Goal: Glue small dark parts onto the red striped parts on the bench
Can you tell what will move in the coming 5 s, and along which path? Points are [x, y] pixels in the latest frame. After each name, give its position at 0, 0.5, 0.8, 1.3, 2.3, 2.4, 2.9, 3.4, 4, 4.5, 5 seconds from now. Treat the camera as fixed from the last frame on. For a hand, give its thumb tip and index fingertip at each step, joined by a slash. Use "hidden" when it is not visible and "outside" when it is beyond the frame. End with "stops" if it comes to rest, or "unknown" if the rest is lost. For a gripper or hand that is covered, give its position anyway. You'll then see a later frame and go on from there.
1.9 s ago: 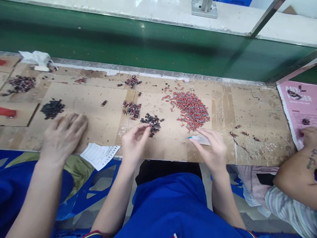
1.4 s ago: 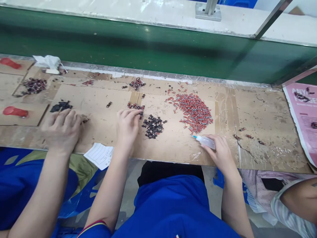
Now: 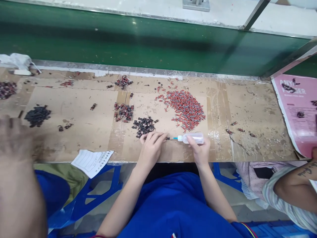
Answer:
small clear glue bottle with blue nozzle: [191, 138] [187, 136] [186, 135] [186, 136] [182, 142] stops
small dark part: [167, 138] [168, 138] [168, 138] [168, 138] [165, 139] [164, 139] [173, 142] [171, 143] [172, 144] [175, 143] [172, 141]
small red striped part: hidden hidden hidden hidden hidden [173, 121] [177, 140] [172, 142] [173, 143] [176, 142] [173, 141]
left hand: [163, 139]/[168, 136] [165, 138]/[166, 136] [165, 137]/[166, 138] [165, 137]/[166, 137] [160, 139]/[165, 138] [161, 139]/[165, 140] [173, 146]/[172, 142] [173, 146]/[172, 143] [175, 147]/[172, 143] [178, 144]/[175, 142] [173, 144]/[173, 141]
right hand: [187, 136]/[188, 140] [182, 135]/[183, 137] [181, 135]/[182, 137] [182, 136]/[182, 137] [175, 125]/[174, 128] [175, 125]/[175, 128] [178, 137]/[175, 139] [180, 140]/[170, 145] [178, 147]/[170, 148] [181, 145]/[174, 146] [174, 143]/[176, 137]

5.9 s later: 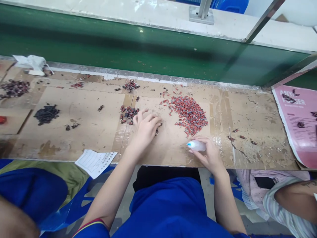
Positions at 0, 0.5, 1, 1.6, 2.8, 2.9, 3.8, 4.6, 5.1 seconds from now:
small clear glue bottle with blue nozzle: [197, 145] [210, 143] [194, 143] [190, 142] [195, 143] [195, 141] [201, 140] stops
small dark part: hidden [177, 137] [172, 144] [172, 144] [171, 143] [171, 143] [160, 140] [166, 139] [168, 139]
left hand: [159, 123]/[162, 121] [171, 135]/[177, 137] [171, 145]/[171, 141] [170, 145]/[170, 141] [170, 144]/[171, 143] [170, 145]/[170, 144] [160, 143]/[159, 140] [165, 142]/[165, 139] [169, 141]/[168, 140]
right hand: [190, 150]/[193, 140] [211, 144]/[208, 140] [190, 140]/[189, 143] [187, 139]/[186, 142] [191, 143]/[201, 136] [194, 139]/[202, 134] [179, 123]/[178, 124] [173, 133]/[170, 136] [171, 139]/[168, 139]

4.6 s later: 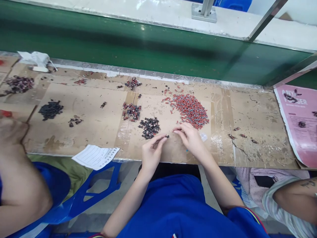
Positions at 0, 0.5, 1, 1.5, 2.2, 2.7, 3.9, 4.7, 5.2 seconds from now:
small clear glue bottle with blue nozzle: [203, 137] [203, 137] [203, 137] [203, 137] [197, 140] [208, 155] [210, 146] [201, 141] [196, 140]
small red striped part: [174, 131] [172, 134] [174, 135] [174, 138] hidden hidden hidden hidden hidden
small oblong dark and red piece: [103, 105] [103, 105] [103, 105] [103, 105] [104, 104] [202, 121] hidden hidden hidden
small dark part: hidden hidden hidden hidden hidden hidden [156, 121] [178, 139] [178, 139]
left hand: [166, 139]/[166, 136] [170, 138]/[169, 137] [175, 139]/[171, 136] [174, 140]/[170, 139] [108, 104]/[106, 104] [199, 122]/[201, 122] [156, 118]/[155, 122] [177, 141]/[179, 135] [178, 140]/[177, 135]
right hand: [175, 130]/[172, 133] [172, 136]/[170, 136] [174, 136]/[171, 135] [176, 142]/[173, 138] [194, 135]/[202, 130] [212, 149]/[205, 148] [217, 144]/[209, 142] [201, 137]/[199, 146] [194, 136]/[191, 138]

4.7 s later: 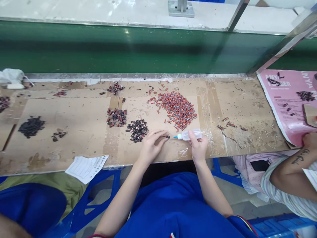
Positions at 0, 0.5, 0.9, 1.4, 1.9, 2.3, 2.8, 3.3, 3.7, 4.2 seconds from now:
small clear glue bottle with blue nozzle: [190, 135] [185, 134] [187, 135] [185, 134] [189, 131] [194, 129] stops
small dark part: [168, 137] [168, 136] [168, 136] [168, 136] [160, 134] [160, 132] [157, 130] [159, 131] [161, 134] [164, 138]
small red striped part: hidden hidden hidden hidden hidden [166, 120] [159, 128] [163, 130] [163, 134] [165, 138]
left hand: [167, 138]/[168, 132] [167, 138]/[166, 133] [167, 137]/[167, 136] [167, 137]/[167, 136] [158, 135]/[160, 133] [157, 133]/[159, 133] [155, 132]/[158, 130] [157, 133]/[159, 130] [159, 136]/[162, 134] [162, 138]/[164, 138]
right hand: [188, 131]/[189, 141] [182, 132]/[180, 134] [184, 131]/[182, 134] [183, 131]/[181, 135] [190, 130]/[198, 125] [163, 118]/[165, 120] [160, 124]/[162, 126] [165, 133]/[160, 127] [164, 134]/[172, 111] [163, 138]/[175, 109]

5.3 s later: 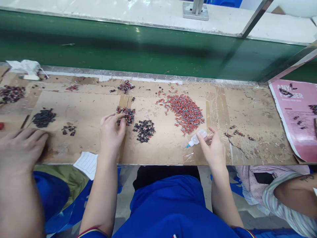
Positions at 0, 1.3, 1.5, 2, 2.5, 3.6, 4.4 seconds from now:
small clear glue bottle with blue nozzle: [197, 138] [194, 140] [192, 141] [190, 140] [190, 141] [200, 136] [200, 136]
small dark part: hidden [171, 142] [172, 141] [172, 141] [172, 141] [168, 140] [163, 136]
small red striped part: hidden hidden hidden hidden hidden [167, 112] [164, 135]
left hand: [123, 119]/[125, 116] [170, 144]/[172, 139] [169, 143]/[170, 139] [170, 142]/[170, 141] [170, 142]/[170, 140] [164, 139]/[167, 140] [161, 139]/[162, 136]
right hand: [197, 134]/[206, 128] [190, 136]/[190, 140] [187, 137]/[188, 140] [186, 137]/[185, 139] [186, 137]/[185, 139] [168, 113]/[166, 112] [161, 136]/[165, 136]

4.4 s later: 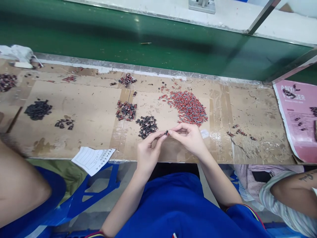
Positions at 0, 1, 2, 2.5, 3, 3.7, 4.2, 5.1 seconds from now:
small clear glue bottle with blue nozzle: [204, 134] [204, 134] [200, 136] [214, 137] [203, 136] [195, 133] [196, 133] [209, 136]
small dark part: [166, 133] [176, 138] [135, 119] hidden hidden hidden hidden hidden
small red striped part: [169, 132] [178, 137] [135, 119] hidden hidden hidden hidden hidden
small dark part: hidden hidden hidden [168, 134] [175, 132] stops
left hand: [165, 136]/[166, 133] [177, 141]/[176, 139] [134, 120]/[136, 119] [163, 134]/[166, 134] [172, 135]/[174, 131] [173, 134]/[175, 134] stops
right hand: [166, 133]/[170, 133] [179, 142]/[179, 138] [199, 140]/[199, 132] [216, 137]/[212, 134] [201, 134]/[198, 134] [192, 131]/[191, 135] [194, 131]/[191, 134] [206, 133]/[206, 133]

